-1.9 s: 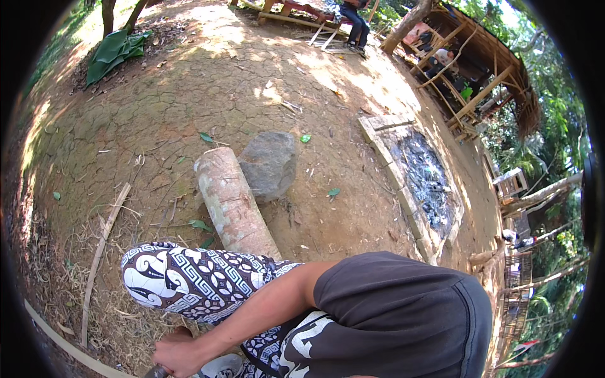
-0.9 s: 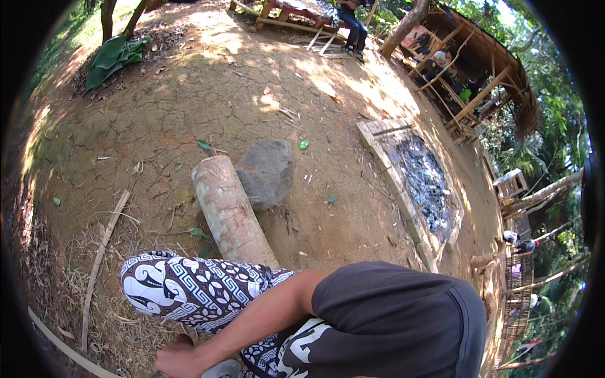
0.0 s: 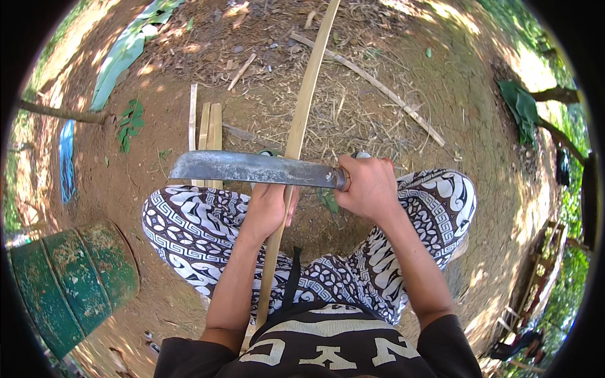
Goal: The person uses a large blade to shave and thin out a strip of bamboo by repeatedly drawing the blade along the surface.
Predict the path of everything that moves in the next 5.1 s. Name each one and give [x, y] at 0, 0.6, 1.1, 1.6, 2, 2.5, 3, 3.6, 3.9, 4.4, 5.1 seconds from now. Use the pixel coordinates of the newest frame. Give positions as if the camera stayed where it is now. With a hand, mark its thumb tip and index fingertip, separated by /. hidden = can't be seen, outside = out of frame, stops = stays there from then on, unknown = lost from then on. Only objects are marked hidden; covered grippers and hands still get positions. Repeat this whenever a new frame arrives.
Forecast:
large machete with red handle: [269, 169] [311, 70] [243, 203] [338, 60] [241, 214] [248, 215] [317, 67] [262, 187] [296, 89] [329, 57] [384, 71]
long flat bamboo strip: [292, 151] [290, 151] [283, 161] [291, 162] [273, 165] [279, 163] [292, 163] [294, 154] [300, 158] [299, 155] [292, 155]
left hand: [285, 165]/[299, 184] [280, 152]/[291, 178] [271, 146]/[281, 170] [276, 147]/[291, 172] [257, 137]/[274, 172] [271, 142]/[279, 182] [280, 155]/[286, 193] [282, 147]/[286, 177] [286, 152]/[289, 182] [285, 155]/[292, 188] [288, 151]/[282, 178]
right hand: [342, 185]/[348, 174] [357, 123]/[362, 123] [312, 195]/[317, 184] [355, 114]/[361, 119] [309, 193]/[314, 183] [312, 192]/[316, 177] [357, 111]/[365, 110] [327, 177]/[329, 167] [349, 128]/[353, 126] [358, 111]/[363, 112] [366, 113]/[370, 120]

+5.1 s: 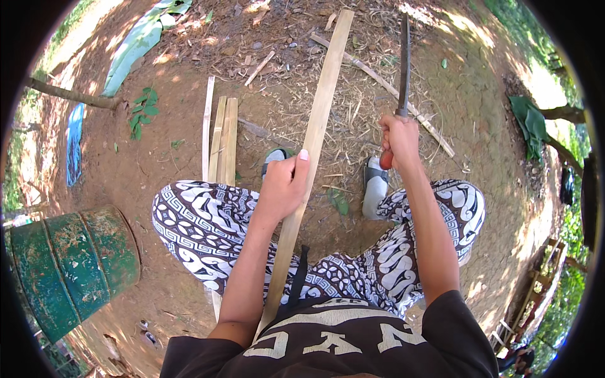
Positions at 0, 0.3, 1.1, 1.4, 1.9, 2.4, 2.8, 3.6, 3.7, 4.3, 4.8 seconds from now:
large machete with red handle: [404, 80] [345, 110] [273, 181] [384, 108] [259, 208] [373, 55] [256, 219] [263, 158] [256, 180] [317, 95] [261, 127]
long flat bamboo strip: [310, 156] [303, 158] [300, 160] [290, 165] [294, 165] [309, 166] [296, 169] [302, 166] [301, 163] stops
left hand: [307, 152]/[298, 178] [295, 142]/[301, 171] [291, 139]/[301, 171] [282, 133]/[293, 165] [298, 141]/[297, 173] [299, 142]/[308, 179] [288, 129]/[297, 168] [295, 128]/[302, 157] [297, 126]/[300, 157] [302, 134]/[310, 161] [286, 127]/[305, 151]
right hand: [383, 120]/[386, 128] [350, 160]/[358, 164] [342, 161]/[349, 153] [369, 133]/[374, 133] [324, 188]/[330, 176] [376, 107]/[383, 113] [324, 202]/[330, 193] [338, 171]/[345, 166] [328, 182]/[335, 176] [349, 132]/[358, 134] [303, 177]/[320, 186]

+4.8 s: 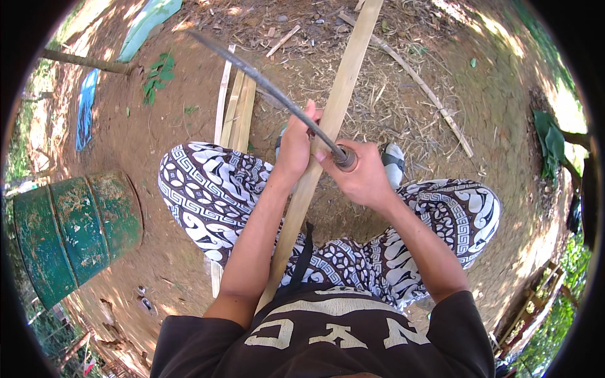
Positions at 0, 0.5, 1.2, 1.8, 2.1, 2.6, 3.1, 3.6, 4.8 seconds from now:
large machete with red handle: [281, 97] [389, 58] [290, 128] [286, 139] [363, 46] [287, 160] [395, 34] [294, 95] [294, 119]
long flat bamboo strip: [324, 140] [340, 136] [331, 136] [329, 129] [332, 135] [337, 130] [326, 133] [332, 133] [332, 139]
left hand: [307, 100]/[324, 127] [333, 121]/[339, 161] [324, 128]/[333, 148] [322, 117]/[329, 147] [323, 117]/[331, 151] [325, 123]/[327, 163] [315, 122]/[322, 158] [320, 114]/[335, 139] [331, 123]/[337, 142]
right hand: [320, 153]/[337, 166] [377, 105]/[389, 131] [363, 147]/[369, 140] [365, 133]/[369, 135] [391, 109]/[394, 113] [356, 156]/[364, 148] [406, 93]/[408, 93] [365, 129]/[373, 132] [373, 120]/[376, 116]

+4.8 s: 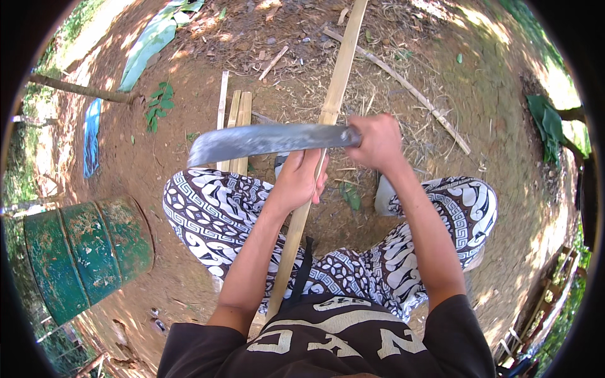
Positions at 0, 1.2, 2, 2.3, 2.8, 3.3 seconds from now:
large machete with red handle: [284, 138] [293, 138] [269, 163] [273, 163] [368, 62] [325, 89]
left hand: [315, 139]/[324, 156] [318, 147]/[317, 174] [300, 139]/[315, 155] [312, 149]/[322, 167] [310, 147]/[317, 169] [303, 131]/[319, 141]
right hand: [359, 131]/[362, 127] [363, 138]/[369, 133] [339, 162]/[348, 156] [344, 163]/[350, 154] [399, 105]/[404, 104] [367, 137]/[375, 142]

